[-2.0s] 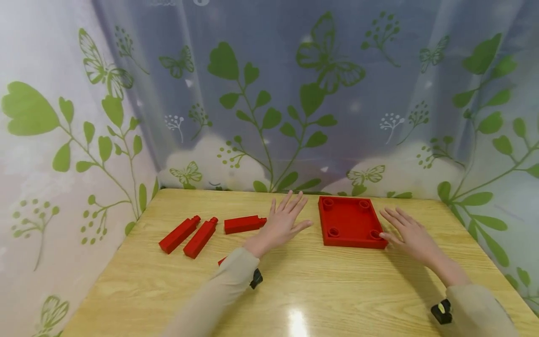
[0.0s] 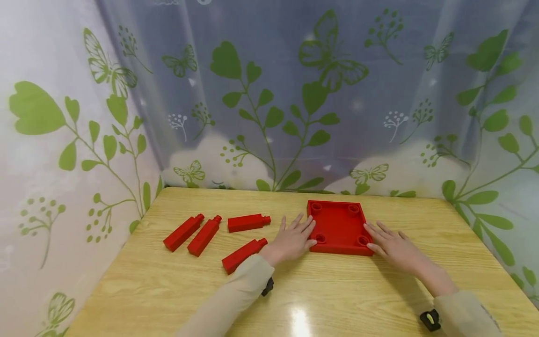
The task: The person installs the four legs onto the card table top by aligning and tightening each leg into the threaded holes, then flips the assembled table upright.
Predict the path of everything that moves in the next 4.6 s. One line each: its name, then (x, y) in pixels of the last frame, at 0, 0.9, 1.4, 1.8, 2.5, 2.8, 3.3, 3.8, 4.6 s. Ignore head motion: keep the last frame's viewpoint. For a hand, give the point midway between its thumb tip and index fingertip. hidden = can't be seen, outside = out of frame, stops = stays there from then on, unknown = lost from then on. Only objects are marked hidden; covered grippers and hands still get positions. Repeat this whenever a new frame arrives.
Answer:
red square table top: (339, 227) (324, 235) (316, 241) (310, 246) (308, 250) stops
red table leg: (243, 255) (243, 255) (243, 255) (243, 255) (243, 255) (243, 255) (243, 255) (244, 254) (246, 242)
left hand: (313, 229) (298, 236) unknown
right hand: (360, 233) (346, 240) (339, 247) (335, 253) (331, 251) (329, 251) unknown

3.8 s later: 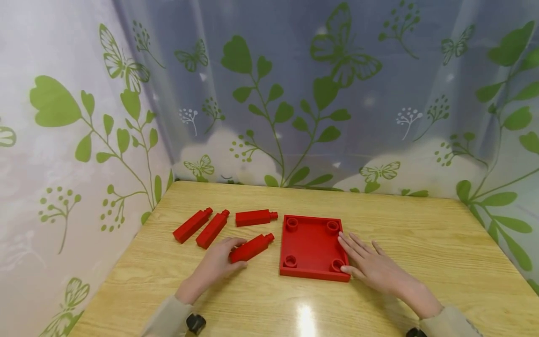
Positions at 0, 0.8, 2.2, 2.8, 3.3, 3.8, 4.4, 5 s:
red table leg: (251, 248) (253, 237) (294, 205) (323, 201) (336, 207) (336, 213) stops
left hand: (248, 248) (250, 230) (296, 195) (322, 189) (336, 193) (339, 201) stops

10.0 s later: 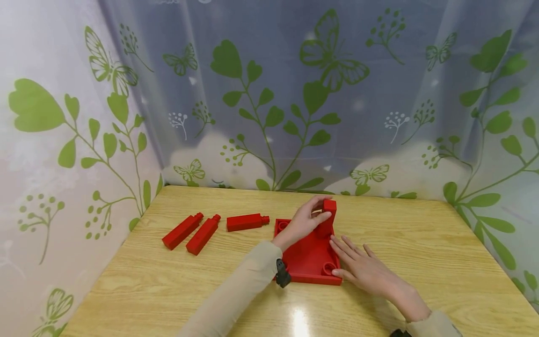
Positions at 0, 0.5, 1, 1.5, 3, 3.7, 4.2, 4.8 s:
red table leg: (248, 222) (248, 222) (248, 222) (248, 222) (248, 222) (248, 221) (247, 219) (247, 207)
left hand: (329, 204) (329, 204) (327, 205) (327, 205) (256, 210) (242, 218) (242, 215) (249, 196)

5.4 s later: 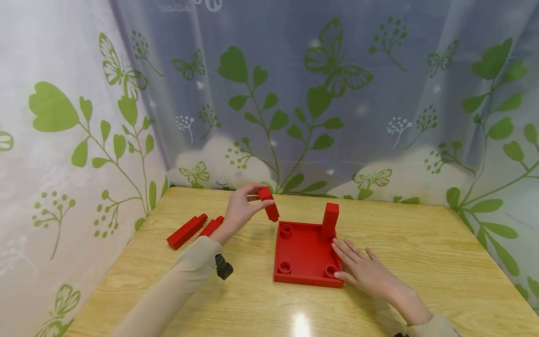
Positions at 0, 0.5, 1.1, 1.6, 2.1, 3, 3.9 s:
red table leg: (269, 204) (283, 209) (287, 215) stops
left hand: (271, 193) (285, 197) (292, 203) (294, 201) (293, 203) (292, 203) (289, 204)

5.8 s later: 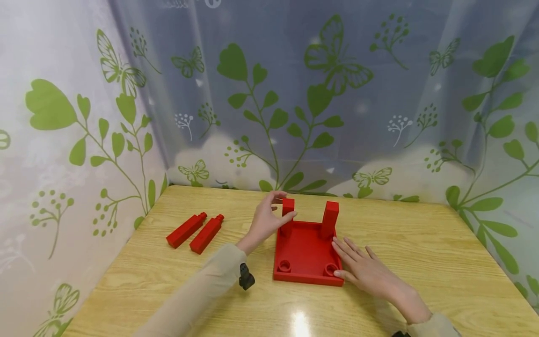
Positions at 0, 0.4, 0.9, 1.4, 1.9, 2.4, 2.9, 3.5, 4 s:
left hand: (291, 202) (290, 203) (289, 202) (291, 203) (290, 203) (290, 204) (289, 204) (272, 210) (245, 214)

